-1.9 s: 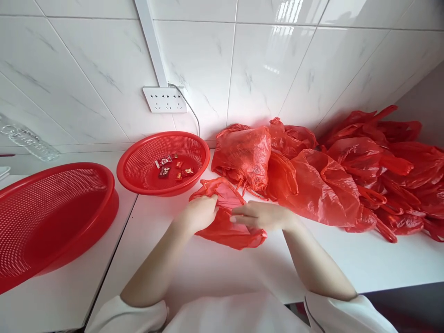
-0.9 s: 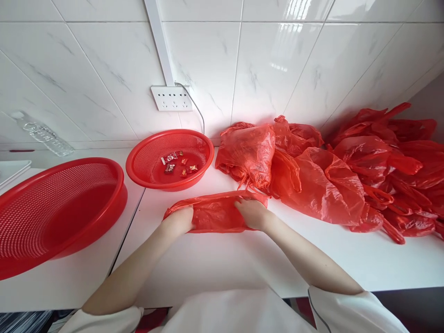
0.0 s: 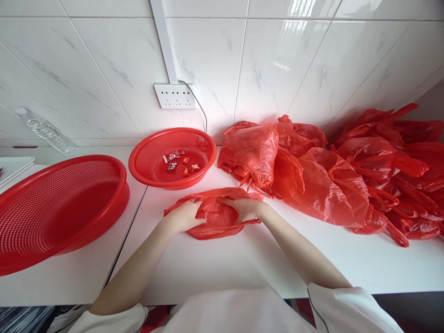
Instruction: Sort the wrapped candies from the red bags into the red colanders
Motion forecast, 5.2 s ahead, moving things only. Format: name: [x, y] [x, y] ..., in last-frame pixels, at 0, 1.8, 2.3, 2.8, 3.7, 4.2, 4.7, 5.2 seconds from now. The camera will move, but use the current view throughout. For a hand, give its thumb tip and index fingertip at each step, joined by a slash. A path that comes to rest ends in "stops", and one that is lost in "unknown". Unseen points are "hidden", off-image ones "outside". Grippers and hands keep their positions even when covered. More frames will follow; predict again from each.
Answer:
red plastic bag: [215, 214] [201, 215] stops
red plastic colander: [173, 158] hidden [198, 151] stops
dark red square candy packet: hidden hidden hidden [212, 173] [207, 174] [216, 167] [226, 170] [214, 196]
right hand: [236, 222]/[220, 198] [205, 198]/[206, 185] [213, 203]/[207, 189] [203, 195]/[209, 189] [206, 181]/[203, 180] [219, 165]/[218, 169] [228, 157]/[206, 167] unknown

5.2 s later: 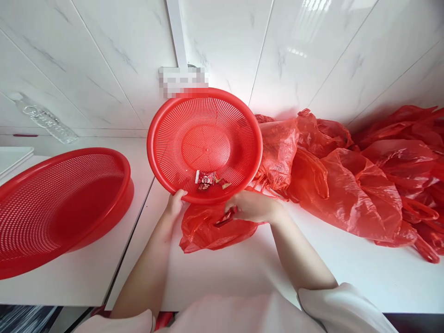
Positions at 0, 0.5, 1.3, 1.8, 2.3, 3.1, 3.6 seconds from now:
dark red square candy packet: [229, 201] [215, 223] stops
small red and gold candy: [225, 185] [223, 183] [219, 180] [229, 213] hidden hidden hidden
dark red and white candy: [203, 187] [203, 187] [203, 187] [203, 187] [210, 195] [227, 208] [232, 219]

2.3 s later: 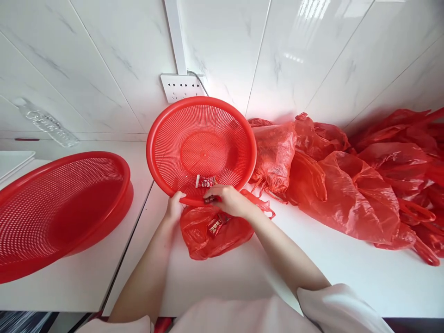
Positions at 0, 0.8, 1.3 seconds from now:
dark red and white candy: [209, 198] [226, 211] [231, 221]
right hand: [210, 202]/[203, 198] [228, 205]/[224, 207] [205, 201]/[206, 180]

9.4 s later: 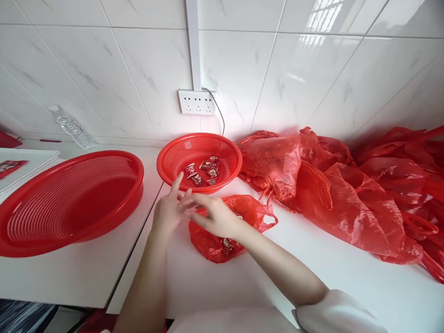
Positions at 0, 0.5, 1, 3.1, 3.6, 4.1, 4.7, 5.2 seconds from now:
red plastic bag: [229, 228] [231, 226] [245, 206] [237, 221] [235, 218] [234, 220] [233, 215] [230, 212]
left hand: [190, 195]/[185, 183] [205, 234]/[203, 236] [170, 160]/[172, 159] [239, 180]/[246, 201] [239, 177]/[250, 197] [234, 179]/[234, 213] [231, 169]/[244, 186] [237, 201]/[245, 196]
right hand: [190, 214]/[182, 203] [272, 216]/[271, 219] [324, 166]/[313, 165] unknown

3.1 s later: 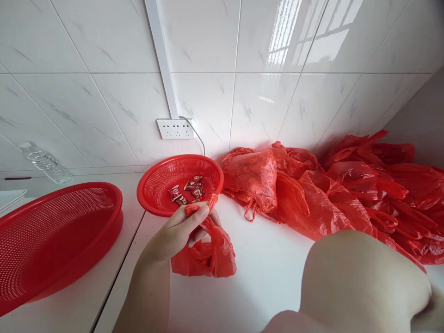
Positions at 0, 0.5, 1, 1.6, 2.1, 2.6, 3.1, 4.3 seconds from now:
red plastic bag: [208, 248] [207, 244] [207, 246] [206, 241] [204, 237] [213, 245] [219, 238] [228, 240]
left hand: [209, 205]/[220, 225] [209, 202]/[223, 220] [207, 204]/[210, 238] [203, 195]/[218, 209] [213, 225]/[221, 219] [205, 206]/[209, 208] [185, 226]/[186, 232] [225, 245]/[222, 240]

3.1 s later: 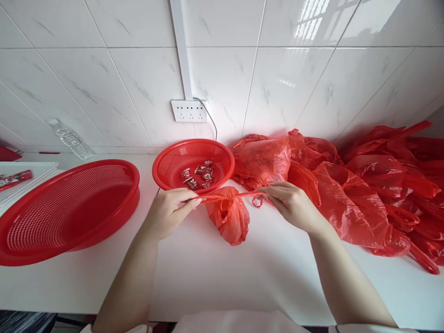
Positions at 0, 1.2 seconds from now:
left hand: [197, 201]/[197, 207] [231, 224]/[228, 220]
right hand: [269, 195]/[257, 191] [242, 226]/[240, 212]

